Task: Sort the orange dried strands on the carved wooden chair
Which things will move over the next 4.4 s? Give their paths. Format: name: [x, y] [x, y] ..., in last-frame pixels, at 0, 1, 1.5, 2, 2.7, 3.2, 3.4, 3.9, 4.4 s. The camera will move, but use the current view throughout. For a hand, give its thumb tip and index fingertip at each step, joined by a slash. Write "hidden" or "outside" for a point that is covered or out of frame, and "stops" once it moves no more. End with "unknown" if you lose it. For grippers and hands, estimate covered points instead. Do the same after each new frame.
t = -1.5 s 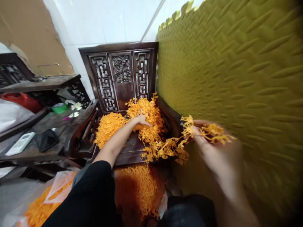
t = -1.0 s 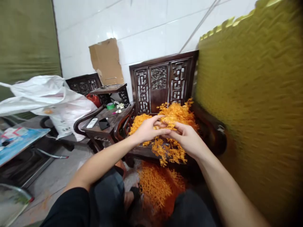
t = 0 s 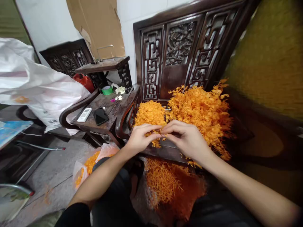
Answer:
orange branching sprig: [158, 136] [159, 146] [141, 153] [140, 157] [148, 155] [155, 159] [146, 157] [155, 161] [157, 151]
left hand: [162, 135]/[162, 129] [155, 144]/[147, 145] [142, 143]/[135, 142] [152, 143]/[141, 139] [149, 127]/[138, 130] [160, 134]/[151, 137] [144, 117]/[138, 123] [159, 132]/[146, 139] [135, 118]/[129, 135]
right hand: [163, 133]/[161, 135] [176, 130]/[180, 133] [147, 124]/[146, 133] [177, 136]/[175, 141] [160, 153]/[156, 164] [161, 153]/[156, 160] [166, 160]/[162, 171] [158, 152]/[151, 145] [180, 147]/[177, 152]

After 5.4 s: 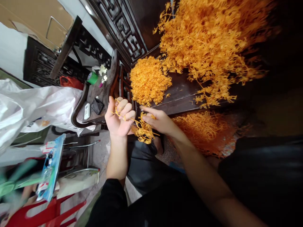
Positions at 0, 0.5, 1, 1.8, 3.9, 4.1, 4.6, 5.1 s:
orange branching sprig: [141, 129] [148, 122] [148, 118] [149, 123] [142, 124] [144, 126] [137, 121] [113, 107]
left hand: [109, 93]/[118, 108] [151, 114]/[144, 99] [144, 111]/[142, 112] [151, 115]/[148, 109] [141, 111]/[137, 108] [147, 112]/[141, 111] [128, 106]/[124, 105] [107, 98]/[103, 99]
right hand: [142, 116]/[139, 112] [153, 104]/[155, 109] [157, 101]/[159, 108] [154, 111]/[150, 105] unknown

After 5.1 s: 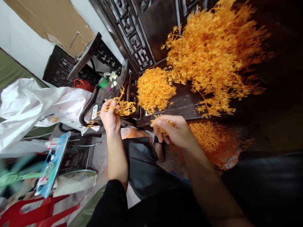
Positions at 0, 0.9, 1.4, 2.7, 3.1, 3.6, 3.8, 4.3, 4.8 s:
orange branching sprig: [122, 108] [124, 101] [139, 114] [154, 119] [155, 121] [127, 107] [142, 113] [160, 114] [149, 115]
left hand: [118, 100]/[114, 100] [123, 101]/[120, 100] [148, 111]/[138, 110] [146, 119]/[151, 118] [157, 125]/[153, 121] [135, 110]/[135, 110] [139, 112]/[140, 109] [156, 118]/[156, 118] [149, 118]/[149, 119]
right hand: [154, 119]/[152, 126] [142, 125]/[138, 126] [152, 111]/[152, 122] [158, 117]/[162, 127] [158, 120]/[161, 128] [183, 100]/[178, 105] [174, 105]/[169, 100] [176, 102]/[170, 110] [161, 107]/[159, 98]

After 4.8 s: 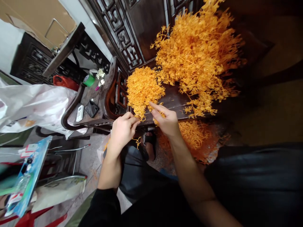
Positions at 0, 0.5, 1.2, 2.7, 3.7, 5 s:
orange branching sprig: [140, 118] [142, 124] [143, 130] [145, 133] [137, 123] [136, 128]
left hand: [139, 121]/[140, 122] [143, 126]/[143, 127] [142, 125]/[146, 123] [148, 118]/[137, 127] [137, 112]/[137, 120] [140, 111]/[132, 119]
right hand: [151, 110]/[149, 101] [157, 105]/[155, 101] [146, 123]/[150, 130] [148, 99]/[149, 100] [150, 102]/[152, 104] [144, 91]/[142, 90]

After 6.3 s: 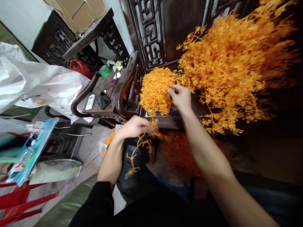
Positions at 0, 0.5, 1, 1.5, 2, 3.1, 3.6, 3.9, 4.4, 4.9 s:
orange branching sprig: [143, 142] [145, 128] [140, 136] [138, 137] [140, 131] [143, 136] [124, 130] [129, 131] [142, 132] [117, 109]
left hand: [155, 130]/[149, 134] [149, 118]/[148, 118] [144, 129]/[144, 130] [142, 131]/[143, 132] [135, 117]/[137, 117] [139, 115]/[139, 115] [116, 106]/[118, 110] [125, 108]/[126, 112] [138, 114]/[138, 114] [109, 96]/[112, 103]
right hand: [165, 89]/[164, 88] [160, 97]/[153, 90] [188, 86]/[188, 88] [184, 89]/[185, 97] [153, 113]/[150, 114] [149, 113]/[144, 115] [178, 98]/[175, 106] [159, 108]/[158, 105] [152, 108]/[147, 116] [157, 112]/[150, 118]

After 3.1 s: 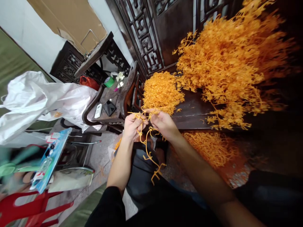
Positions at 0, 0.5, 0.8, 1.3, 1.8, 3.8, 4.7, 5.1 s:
orange branching sprig: [147, 137] [130, 133] [134, 134] [146, 133] [122, 115] [142, 132] [156, 134] [194, 154]
left hand: [141, 118]/[142, 119] [121, 113]/[123, 116] [128, 113]/[130, 116] [140, 117]/[141, 118] [115, 105]/[117, 110] [131, 111]/[133, 114] [160, 123]/[159, 121] [193, 155]/[199, 160]
right hand: [150, 115]/[147, 119] [177, 100]/[177, 108] [161, 111]/[159, 108] [152, 111]/[150, 119] [157, 114]/[152, 120] [184, 95]/[179, 103] [153, 103]/[154, 90] [179, 89]/[179, 83]

